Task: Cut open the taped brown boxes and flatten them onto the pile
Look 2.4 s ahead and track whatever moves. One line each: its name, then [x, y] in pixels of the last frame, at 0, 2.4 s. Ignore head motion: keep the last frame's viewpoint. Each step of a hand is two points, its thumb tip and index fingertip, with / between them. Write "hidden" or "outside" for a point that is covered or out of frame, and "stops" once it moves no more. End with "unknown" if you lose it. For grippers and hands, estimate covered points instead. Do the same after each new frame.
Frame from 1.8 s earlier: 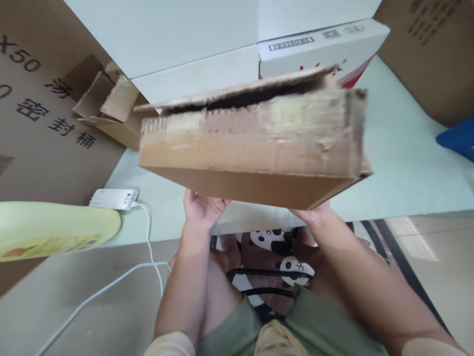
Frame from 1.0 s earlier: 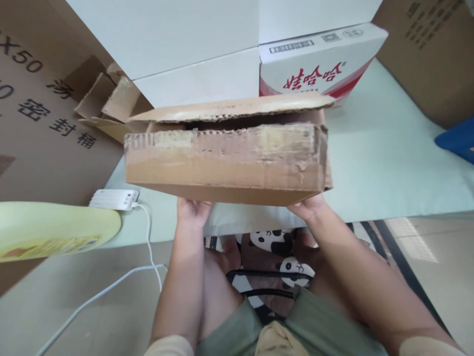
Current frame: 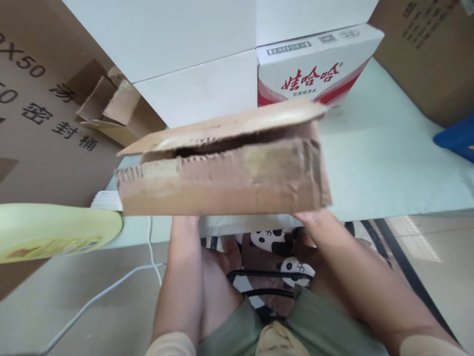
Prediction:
left hand: [173, 174]/[185, 174] [227, 217]/[178, 183]
right hand: [290, 177]/[278, 172] [306, 170]/[308, 140]

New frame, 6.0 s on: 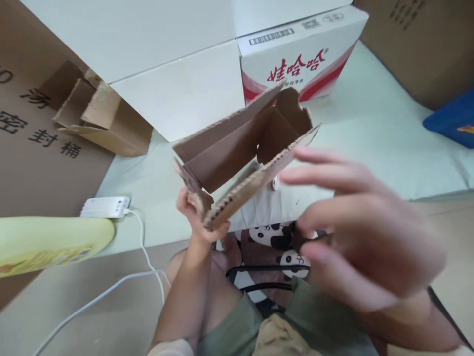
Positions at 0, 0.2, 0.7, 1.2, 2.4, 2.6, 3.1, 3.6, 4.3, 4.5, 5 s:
brown cardboard box with torn tape: hidden [218, 154] [219, 175] [231, 155] [423, 17] [381, 64] stops
brown taped cardboard box: [104, 117] [104, 117] [104, 117] [104, 117] [104, 117] [104, 117] [104, 117] [104, 117] [117, 125] [127, 153] [199, 187]
right hand: [289, 239]/[281, 234] [310, 153]/[317, 137] [271, 168]/[281, 149] [297, 158]/[291, 162] [374, 55]/[372, 64] [356, 81]/[359, 84] [323, 133]/[324, 128] [170, 162]/[164, 157] [125, 150]/[127, 145] [147, 175]/[150, 173] [236, 209]/[217, 197]

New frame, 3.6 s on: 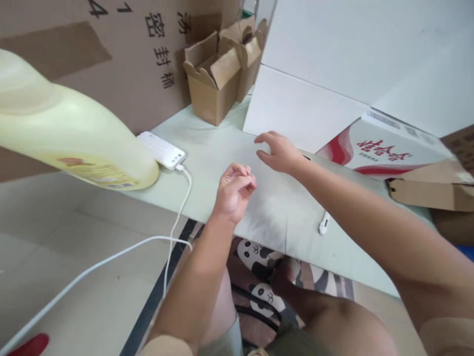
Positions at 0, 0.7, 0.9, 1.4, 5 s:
brown taped cardboard box: [213, 79] [220, 88] [230, 120] [288, 193] hidden
white and silver utility knife: [324, 222] [324, 222] [324, 222] hidden [343, 197]
left hand: [253, 179]/[241, 178] [232, 174]/[226, 176] [211, 171]/[207, 163] [255, 168]/[247, 148] unknown
right hand: [259, 152]/[253, 144] [224, 115]/[224, 111] [259, 156]/[255, 154] [327, 235]/[321, 216] [359, 215]/[348, 198]

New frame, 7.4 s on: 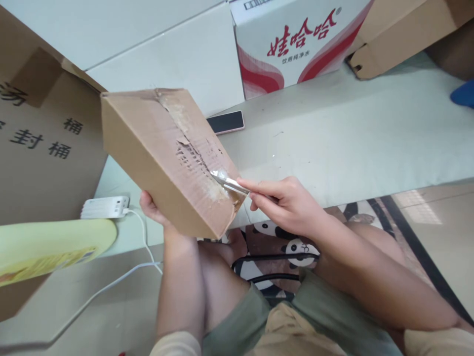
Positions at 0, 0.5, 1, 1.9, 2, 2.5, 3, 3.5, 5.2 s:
brown taped cardboard box: [172, 161] [163, 155] [154, 149] [214, 155] [220, 159] [219, 161] [215, 159] [216, 152] [215, 188]
white and silver utility knife: [231, 184] [232, 184] [254, 168] [270, 169] [271, 169] [278, 169] stops
right hand: [255, 196]/[232, 185] [258, 195]/[233, 183] [270, 179]/[251, 165] [251, 188]/[245, 159] [251, 185]/[250, 153] [254, 185]/[248, 157] [255, 186]/[246, 162] [260, 181]/[253, 169] [297, 151]/[281, 153]

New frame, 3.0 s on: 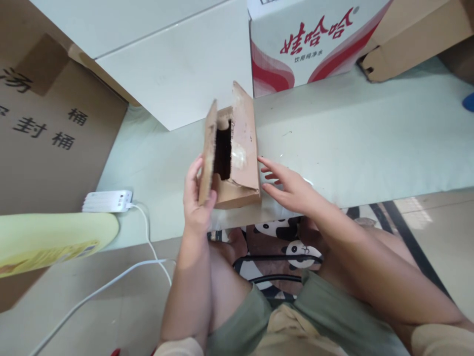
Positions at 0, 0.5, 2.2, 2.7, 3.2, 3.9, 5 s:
brown taped cardboard box: [232, 153] [228, 147] [241, 180] [235, 182] [229, 163] [235, 156] hidden
left hand: [215, 195]/[201, 162] [195, 170]/[181, 164] unknown
right hand: [264, 185]/[255, 160] [270, 179]/[262, 167] [312, 150]/[293, 152] [299, 150]/[289, 153] [290, 157]/[289, 160] [282, 186]/[294, 194] unknown

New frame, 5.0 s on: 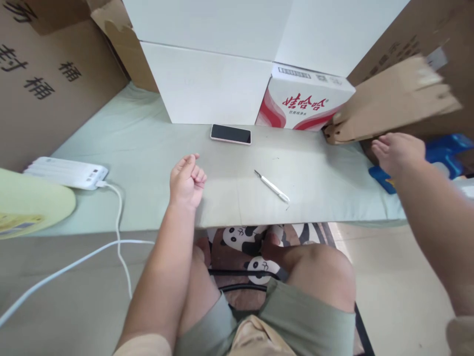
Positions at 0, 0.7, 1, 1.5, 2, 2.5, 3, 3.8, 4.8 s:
brown taped cardboard box: [130, 47] [130, 47] [130, 47] [130, 47] [126, 60] [101, 113] [213, 177] [226, 173] hidden
left hand: [197, 150]/[195, 159] [165, 161]/[152, 186] [132, 168]/[123, 195] [105, 166]/[91, 188] [108, 163]/[94, 182] [55, 173]/[66, 193] [131, 148]/[164, 149] [180, 158]/[183, 154] unknown

